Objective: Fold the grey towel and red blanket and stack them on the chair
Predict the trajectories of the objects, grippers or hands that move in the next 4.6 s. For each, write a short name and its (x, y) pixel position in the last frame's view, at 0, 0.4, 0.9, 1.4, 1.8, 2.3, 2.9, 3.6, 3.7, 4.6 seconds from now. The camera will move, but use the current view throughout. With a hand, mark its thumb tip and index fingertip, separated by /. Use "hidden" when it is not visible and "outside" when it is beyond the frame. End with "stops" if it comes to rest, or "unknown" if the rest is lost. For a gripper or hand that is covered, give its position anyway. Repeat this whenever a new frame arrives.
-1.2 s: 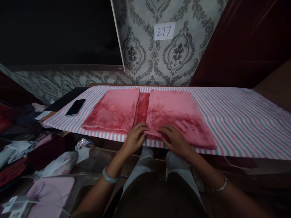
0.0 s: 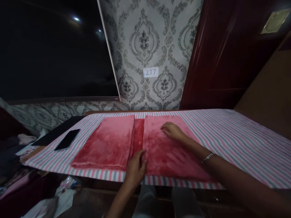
red plush blanket: (141, 140) (141, 140) (141, 140) (138, 145) (137, 145) (139, 144) (138, 143) (138, 144) (138, 144) (135, 144)
left hand: (145, 159)/(146, 151) (145, 160)/(146, 151) (122, 155)/(123, 145) (123, 159)/(125, 161) (130, 159)/(131, 158) (130, 165)/(129, 152) (126, 157)/(128, 154) (132, 159)/(132, 143) (132, 160)/(132, 144) (87, 154)/(87, 154)
right hand: (163, 129)/(160, 130) (152, 119)/(151, 115) (143, 122)/(142, 117) (132, 130)/(130, 125) (129, 128)/(128, 124) (135, 123)/(133, 120) (135, 120)/(132, 115) (122, 130)/(126, 123) (122, 130)/(126, 123) (117, 122)/(112, 121)

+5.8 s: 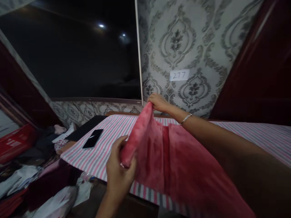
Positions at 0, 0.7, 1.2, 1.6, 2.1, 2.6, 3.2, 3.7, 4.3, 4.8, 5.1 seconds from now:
red plush blanket: (164, 151) (201, 159) (201, 158) (203, 158) (219, 162) (222, 165) (216, 162) (214, 159) (206, 158) stops
left hand: (133, 151)/(127, 137) (249, 209)/(254, 187) (260, 199)/(262, 195) (264, 200)/(264, 194) outside outside/(221, 199) outside/(201, 205) (216, 190)/(215, 172) (214, 176)/(213, 157) (218, 135)/(214, 128) (221, 126)/(209, 127)
right hand: (152, 104)/(148, 105) (224, 131)/(216, 127) (218, 129)/(214, 119) (221, 129)/(218, 123) (259, 176)/(249, 155) (276, 181)/(259, 154) (267, 192)/(253, 165) (279, 195)/(266, 169) (229, 172)/(225, 151) (228, 177)/(223, 156) (232, 180)/(226, 156)

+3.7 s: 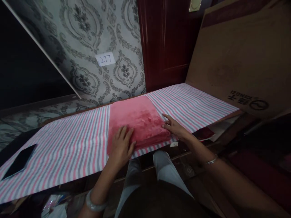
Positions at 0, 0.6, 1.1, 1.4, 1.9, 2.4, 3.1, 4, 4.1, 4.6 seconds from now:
red plush blanket: (135, 123) (134, 124) (134, 124) (134, 124) (141, 121) (126, 117) (123, 109) (129, 126) stops
left hand: (133, 141)/(133, 131) (136, 133)/(137, 122) (141, 106)/(141, 102) (146, 99)/(142, 102) unknown
right hand: (160, 126)/(161, 115) (143, 127)/(142, 115) (143, 130)/(143, 118) (144, 130)/(143, 118) (156, 129)/(159, 118) (155, 123)/(152, 116) (156, 115)/(150, 111) (165, 130)/(165, 128) (165, 130)/(165, 128) (164, 137)/(164, 126)

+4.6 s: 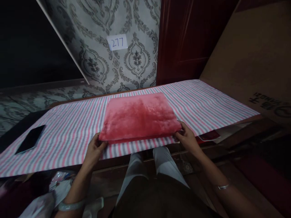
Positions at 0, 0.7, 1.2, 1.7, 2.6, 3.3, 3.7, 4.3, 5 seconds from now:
left hand: (109, 140)/(106, 135) (106, 135)/(106, 137) (104, 137)/(103, 141) (129, 122)/(123, 112) (128, 108)/(123, 100) (135, 105)/(131, 101) (134, 105)/(130, 101) (121, 106)/(117, 103) (118, 106)/(117, 102)
right hand: (174, 132)/(174, 121) (174, 124)/(174, 120) (176, 126)/(177, 125) (147, 118)/(149, 106) (148, 101)/(147, 95) (144, 103)/(145, 100) stops

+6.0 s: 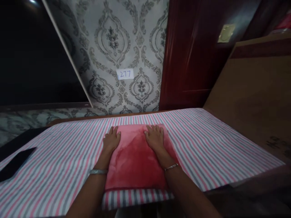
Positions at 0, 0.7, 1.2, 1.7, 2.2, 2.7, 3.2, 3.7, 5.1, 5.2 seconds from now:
left hand: (119, 132)/(117, 127) (122, 133)/(118, 127) (140, 161)/(137, 146) (141, 161)/(138, 146) (117, 164)/(114, 150) (117, 165)/(114, 151) (133, 162)/(132, 147) (134, 164)/(133, 150) (105, 155)/(106, 150) (108, 155)/(109, 149)
right hand: (146, 132)/(148, 126) (150, 129)/(151, 123) (149, 155)/(151, 142) (148, 155)/(150, 142) (158, 165)/(160, 151) (159, 166)/(160, 152) (140, 160)/(137, 146) (138, 163)/(137, 150) (172, 155)/(168, 149) (171, 155)/(167, 149)

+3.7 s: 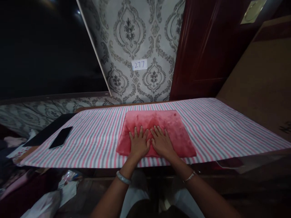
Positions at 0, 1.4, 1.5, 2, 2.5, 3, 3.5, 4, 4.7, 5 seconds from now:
red plush blanket: (154, 131) (154, 132) (154, 133) (150, 138) (151, 138) (149, 136) stops
left hand: (149, 139)/(148, 129) (126, 131)/(125, 129) (129, 131)/(128, 128) (122, 135)/(117, 128) (123, 129)/(121, 124) (121, 128)/(116, 125) (133, 132)/(129, 125) (133, 133)/(129, 126) (134, 132)/(132, 124) (142, 136)/(139, 126)
right hand: (153, 138)/(151, 130) (182, 133)/(178, 130) (181, 132)/(177, 130) (180, 136)/(178, 127) (175, 128)/(174, 120) (172, 125)/(175, 119) (158, 131)/(159, 123) (158, 132)/(159, 124) (155, 129)/(156, 121) (150, 136)/(150, 126)

